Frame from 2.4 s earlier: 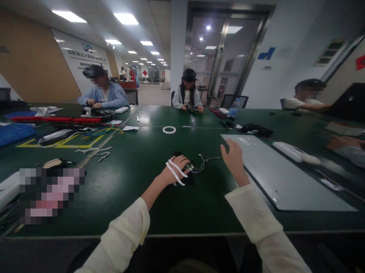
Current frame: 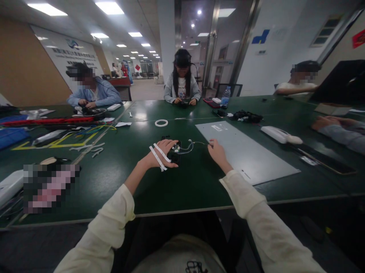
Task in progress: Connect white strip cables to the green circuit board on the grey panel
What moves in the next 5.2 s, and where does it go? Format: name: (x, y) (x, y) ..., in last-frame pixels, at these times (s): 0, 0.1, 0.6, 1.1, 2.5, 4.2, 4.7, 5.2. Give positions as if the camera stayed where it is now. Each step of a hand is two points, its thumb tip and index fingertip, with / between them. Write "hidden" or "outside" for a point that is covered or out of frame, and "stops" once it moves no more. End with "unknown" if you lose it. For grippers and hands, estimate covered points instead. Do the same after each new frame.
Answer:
grey metal panel: (240, 150) (239, 150) (218, 148) (184, 159) (174, 159) stops
green circuit board in black frame: (173, 150) (170, 149) (162, 139) (177, 144) (176, 150) (174, 157) stops
white strip: (157, 159) (153, 156) (143, 147) (165, 148) (153, 152) (149, 165) stops
white strip: (162, 153) (158, 150) (148, 140) (169, 143) (156, 150) (150, 161) stops
left hand: (177, 167)/(179, 142) (174, 164)/(175, 139) (167, 155)/(168, 128) (181, 156)/(182, 135) (163, 149)/(162, 143) (157, 158)/(155, 151) stops
right hand: (210, 146)/(210, 141) (210, 145)/(210, 141) (194, 152)/(192, 150) (176, 175)/(173, 175) (183, 147)/(181, 143) unknown

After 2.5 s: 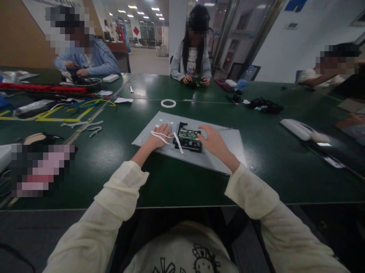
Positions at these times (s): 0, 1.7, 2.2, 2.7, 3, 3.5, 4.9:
green circuit board in black frame: (189, 138) (186, 146) (186, 146) (186, 146) (186, 146) (185, 145) (192, 143)
white strip: (160, 137) (156, 152) stops
white strip: (163, 135) (157, 147) stops
white strip: (179, 143) (179, 143) (179, 143) (179, 143) (179, 143) (179, 143) (182, 151)
left hand: (172, 135)/(171, 128) (166, 145)/(163, 136) stops

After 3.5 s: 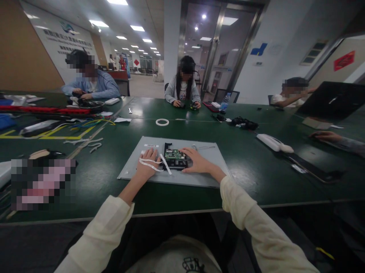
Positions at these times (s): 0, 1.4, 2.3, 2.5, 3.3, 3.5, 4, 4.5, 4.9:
white strip: (150, 165) (151, 166) (154, 167) (153, 163) (157, 156) stops
white strip: (151, 161) (151, 161) (156, 161) (154, 157) (159, 151) stops
white strip: (165, 164) (173, 162) (171, 163) (172, 163) (172, 163) (172, 164) (173, 162) (171, 159) (171, 159)
left hand: (158, 158)/(157, 151) (159, 158)/(155, 151) (166, 158)/(167, 150) (163, 155)/(163, 149) (167, 153)/(169, 151) (166, 153)/(169, 151) (169, 150)/(171, 149) (172, 148)/(173, 147) (169, 147)/(171, 145)
right hand: (184, 173)/(180, 151) (190, 168)/(187, 148) (189, 169)/(188, 145) (189, 169)/(187, 145) (189, 169)/(187, 145) (188, 169)/(186, 146) (173, 156)/(170, 147) (170, 156)/(169, 156) (173, 158)/(171, 148)

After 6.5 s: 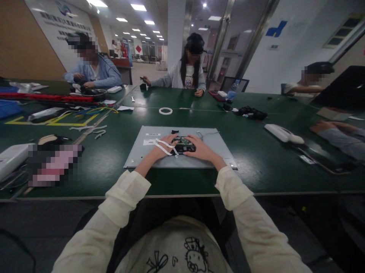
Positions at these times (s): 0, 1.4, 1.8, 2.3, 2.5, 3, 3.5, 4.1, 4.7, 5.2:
white strip: (163, 149) (151, 142) (155, 142) (160, 147) (164, 150) (164, 151) (164, 151) (164, 153) stops
white strip: (165, 143) (152, 135) (154, 135) (159, 140) (165, 144) (166, 144) (168, 146) stops
white strip: (175, 150) (178, 143) (178, 140) (182, 132) (169, 134) (169, 139) (174, 143) stops
left hand: (177, 143)/(178, 136) (173, 132)/(172, 132) (175, 134)/(175, 133) (171, 133)/(172, 129) (175, 140)/(179, 136) (176, 143)/(180, 131) (183, 152)/(182, 134) (182, 156)/(182, 138) stops
right hand: (185, 155)/(184, 139) (186, 149)/(185, 136) (180, 145)/(178, 148) (184, 138)/(180, 142) (174, 136)/(174, 144) (176, 137)/(179, 147) (190, 142)/(188, 136) (192, 141)/(191, 135) (197, 140)/(198, 134) (201, 139)/(203, 130)

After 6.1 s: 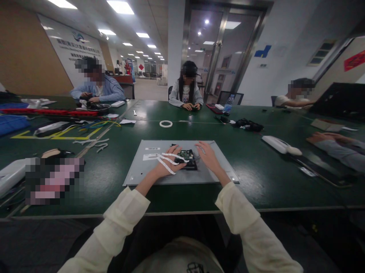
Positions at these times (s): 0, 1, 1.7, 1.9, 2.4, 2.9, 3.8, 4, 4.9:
white strip: (165, 165) (162, 152) (172, 154) (172, 155) (157, 152) (155, 172) (156, 173) stops
white strip: (169, 160) (163, 146) (173, 147) (173, 148) (158, 145) (159, 165) (159, 166) stops
white strip: (175, 156) (170, 141) (192, 144) (193, 145) (178, 153) (176, 159) (176, 160) (177, 162) (178, 164)
left hand: (184, 165)/(183, 149) (169, 143)/(170, 134) (179, 144)/(184, 139) (178, 144)/(184, 139) (166, 142)/(171, 140) (170, 165)/(173, 159) (171, 165)/(173, 155) (173, 167)/(174, 156) (174, 170)/(174, 158)
right hand: (198, 148)/(194, 146) (179, 143)/(180, 147) (198, 149)/(196, 150) (198, 149)/(197, 150) (183, 157)/(182, 159) (182, 165)/(179, 166) (179, 164)/(178, 165) (179, 165)/(178, 166) (180, 167)/(178, 163)

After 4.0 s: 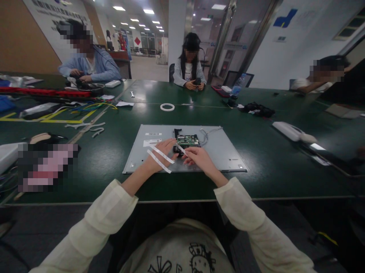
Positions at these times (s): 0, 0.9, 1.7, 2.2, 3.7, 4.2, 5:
white strip: (159, 162) (160, 161) (160, 161) (160, 161) (160, 162) (160, 161) (183, 156)
white strip: (162, 154) (163, 154) (163, 154) (163, 154) (164, 155) (163, 154) (183, 145)
left hand: (176, 154)/(177, 142) (177, 157)/(177, 145) (177, 157)/(176, 145) (177, 157)/(176, 145) (176, 157)/(177, 146) (176, 158)/(177, 146) (193, 143)/(195, 132)
right hand: (183, 152)/(182, 154) (184, 155)/(181, 150) (184, 157)/(181, 152) (185, 155)/(180, 154) (188, 180)/(181, 170) (184, 180)/(180, 169) (199, 150)/(197, 156)

